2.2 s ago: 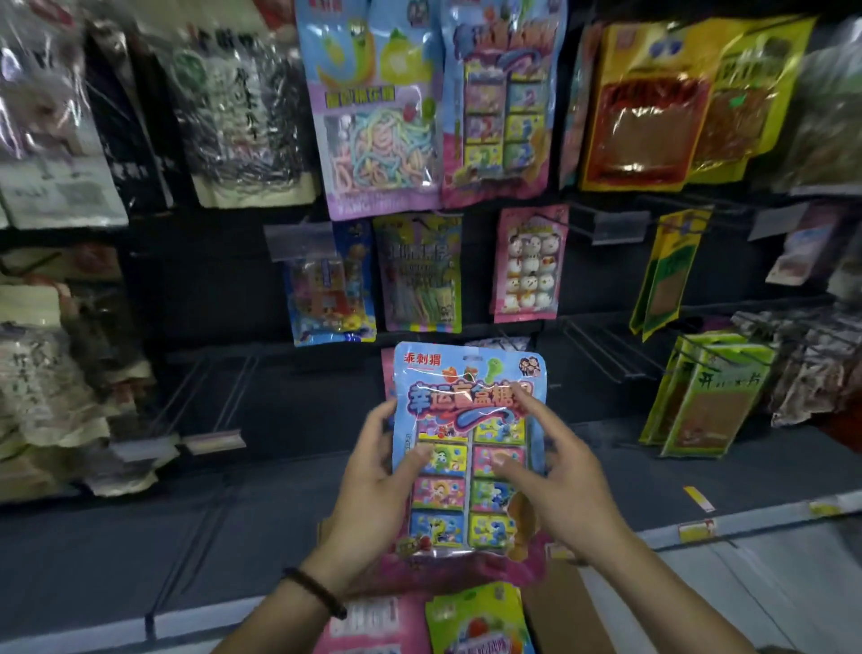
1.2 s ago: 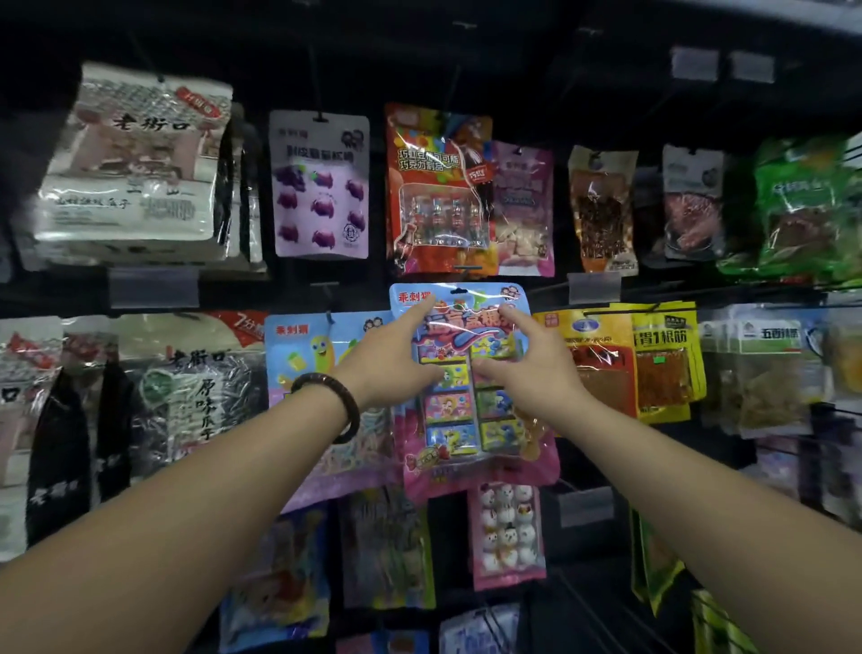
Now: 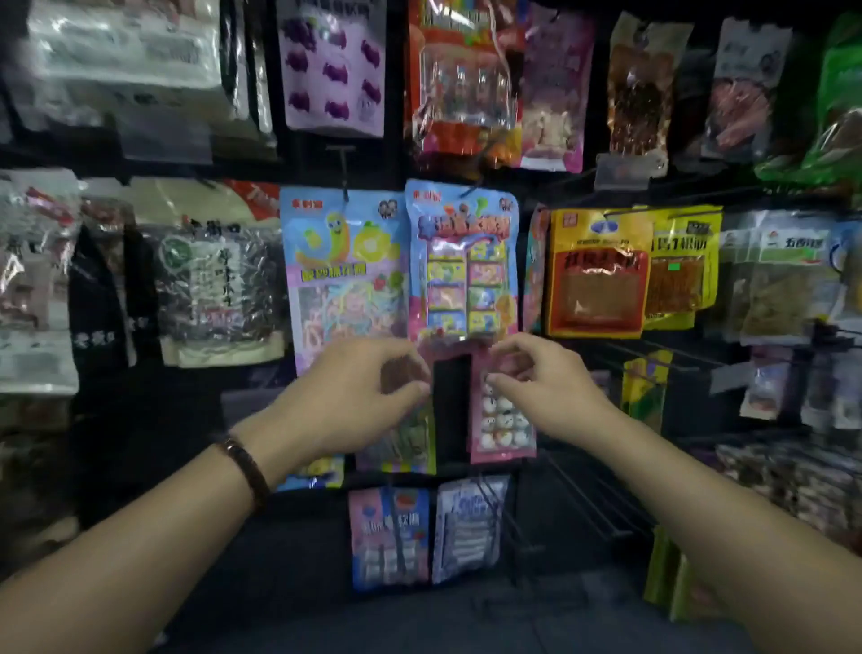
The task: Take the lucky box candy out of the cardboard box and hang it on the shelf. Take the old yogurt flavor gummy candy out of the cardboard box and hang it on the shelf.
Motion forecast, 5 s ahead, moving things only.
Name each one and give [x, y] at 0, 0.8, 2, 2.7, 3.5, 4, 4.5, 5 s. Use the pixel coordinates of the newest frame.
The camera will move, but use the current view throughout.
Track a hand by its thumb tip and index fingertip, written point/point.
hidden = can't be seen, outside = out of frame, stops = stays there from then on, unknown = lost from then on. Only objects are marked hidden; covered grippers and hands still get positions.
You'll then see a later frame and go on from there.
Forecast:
green and blue yogurt gummy bag: hidden outside outside outside [412, 472] [408, 475] [400, 427] [400, 416]
left hand: [427, 382]/[428, 380] outside outside outside [387, 496]/[368, 420] [387, 493]/[374, 420] [381, 457]/[376, 397] [357, 574]/[368, 558]
right hand: [488, 377]/[488, 358] outside outside outside/[413, 635] [447, 496]/[454, 436] [440, 486]/[450, 433] [427, 525]/[430, 491] outside

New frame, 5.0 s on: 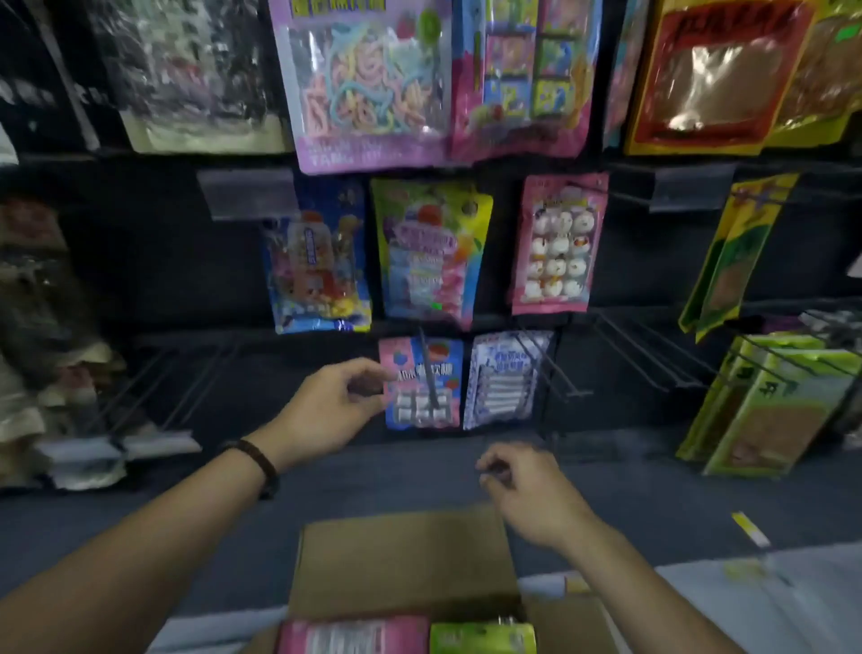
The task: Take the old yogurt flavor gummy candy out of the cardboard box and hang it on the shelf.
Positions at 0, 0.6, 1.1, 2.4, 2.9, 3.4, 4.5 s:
green and blue yogurt gummy bag: [482, 641] [482, 641] outside [404, 508] [389, 490] [446, 315] [442, 265]
left hand: [387, 397]/[397, 383] outside/[415, 635] [398, 627]/[409, 603] [417, 537]/[417, 494] [363, 470]/[355, 437] [426, 334]/[413, 249] [423, 286]/[402, 210]
right hand: [485, 478]/[479, 477] [512, 637]/[500, 600] outside/[510, 622] [453, 450]/[434, 463] [439, 501]/[440, 400] [488, 349]/[505, 270] [469, 341]/[475, 298]

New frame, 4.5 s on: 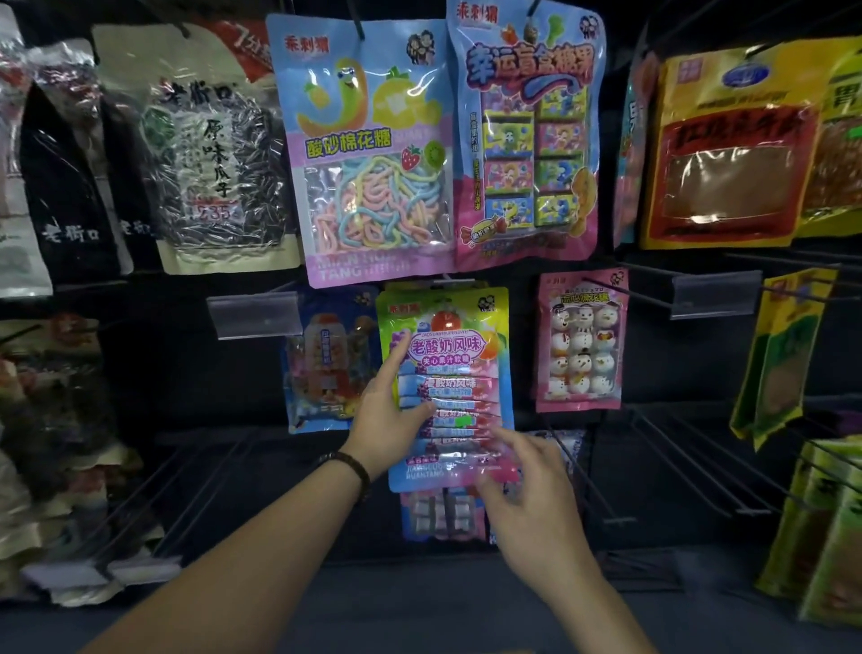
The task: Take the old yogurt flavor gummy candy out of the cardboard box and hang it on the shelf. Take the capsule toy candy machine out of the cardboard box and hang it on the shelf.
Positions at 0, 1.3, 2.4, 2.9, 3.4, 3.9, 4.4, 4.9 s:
green and blue yogurt gummy bag: [448, 388] [436, 372] stops
blue capsule toy candy machine bag: hidden outside outside outside outside outside outside [144, 404]
left hand: [434, 404]/[411, 327] outside outside outside [285, 575]/[283, 529] [242, 463]/[202, 407] [228, 439]/[178, 382] [286, 494]/[250, 418]
right hand: [481, 472]/[487, 422] outside outside outside/[349, 630] [335, 567]/[391, 460] [314, 453]/[343, 370] [304, 424]/[317, 356] [325, 377]/[343, 324]

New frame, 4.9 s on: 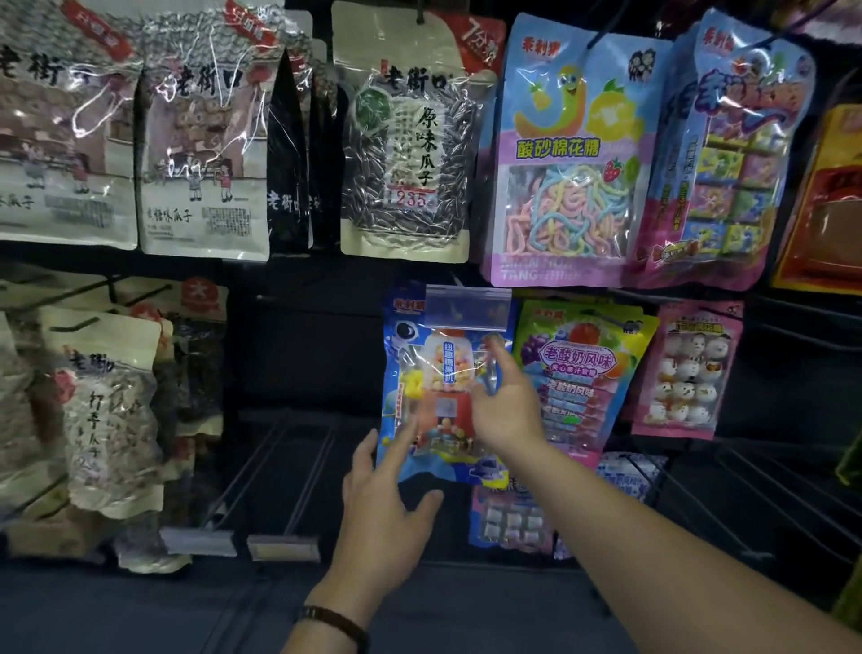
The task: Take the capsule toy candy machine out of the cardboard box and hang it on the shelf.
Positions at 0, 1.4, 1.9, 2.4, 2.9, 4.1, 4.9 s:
blue capsule toy candy machine bag: [444, 388] [467, 636] [467, 636] [467, 636] [467, 636] hidden hidden
blue capsule toy candy machine bag: hidden outside outside outside outside [454, 439] [454, 417]
left hand: [439, 490]/[419, 409] outside outside outside outside [427, 484]/[391, 407] [428, 456]/[402, 401]
right hand: [468, 376]/[491, 326] outside outside outside outside/[554, 580] [494, 468]/[508, 395] [488, 448]/[503, 380]

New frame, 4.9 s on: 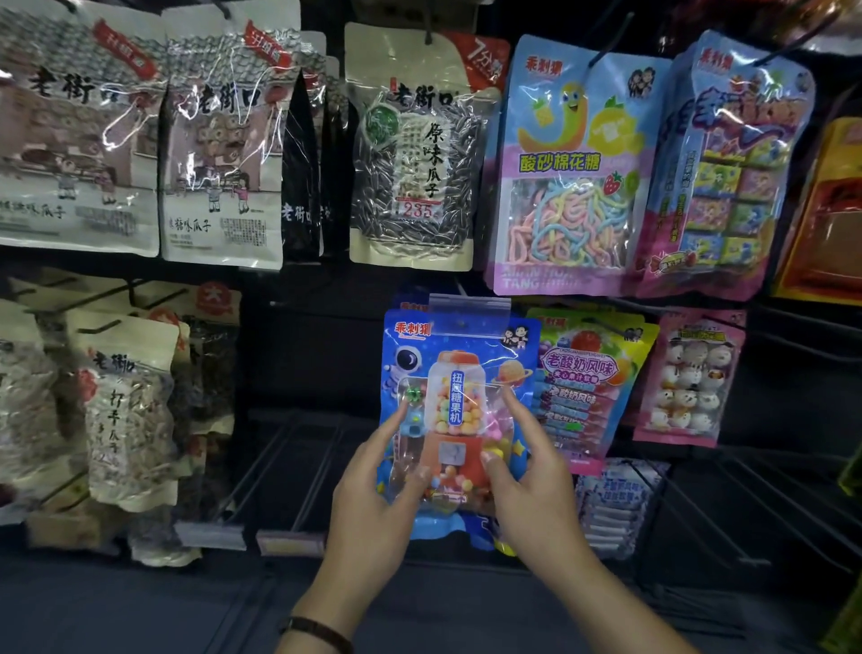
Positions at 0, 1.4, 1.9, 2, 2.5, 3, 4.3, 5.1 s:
blue capsule toy candy machine bag: [455, 421] [451, 470] [451, 470] [451, 470] [451, 470] [451, 470] hidden hidden
blue capsule toy candy machine bag: outside outside outside outside outside outside [456, 440] [451, 400]
left hand: [430, 458]/[406, 404] outside outside outside outside outside [427, 489]/[393, 408] [445, 543]/[414, 459]
right hand: [488, 451]/[503, 385] outside outside outside outside outside [492, 473]/[524, 400] [481, 427]/[501, 365]

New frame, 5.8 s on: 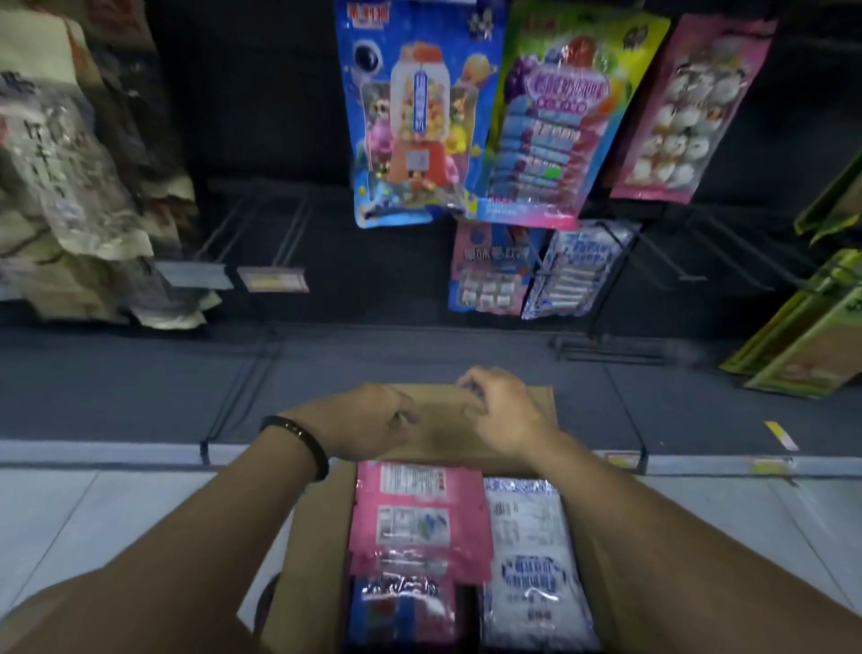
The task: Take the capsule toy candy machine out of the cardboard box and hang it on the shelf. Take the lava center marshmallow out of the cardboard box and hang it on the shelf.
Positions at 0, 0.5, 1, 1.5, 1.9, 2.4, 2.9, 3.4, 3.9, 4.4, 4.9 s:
pink snowman marshmallow bag: [420, 510] [420, 510] [425, 498] [446, 479] [495, 357] [553, 302] [568, 274] [669, 257] outside outside outside
left hand: [408, 425]/[417, 416] [396, 499]/[398, 476] [407, 498]/[404, 474] [414, 456]/[411, 429] [461, 353]/[464, 335] [550, 339]/[509, 276] [509, 284]/[520, 256] [569, 250]/[576, 216] [771, 189]/[760, 60] [844, 160]/outside [861, 154]/outside
right hand: [463, 412]/[461, 394] [448, 560]/[472, 542] [459, 523]/[466, 536] [490, 487]/[491, 479] [549, 313]/[532, 316] [536, 300]/[529, 291] [552, 336]/[547, 285] [660, 314]/[696, 238] [813, 211]/outside outside outside

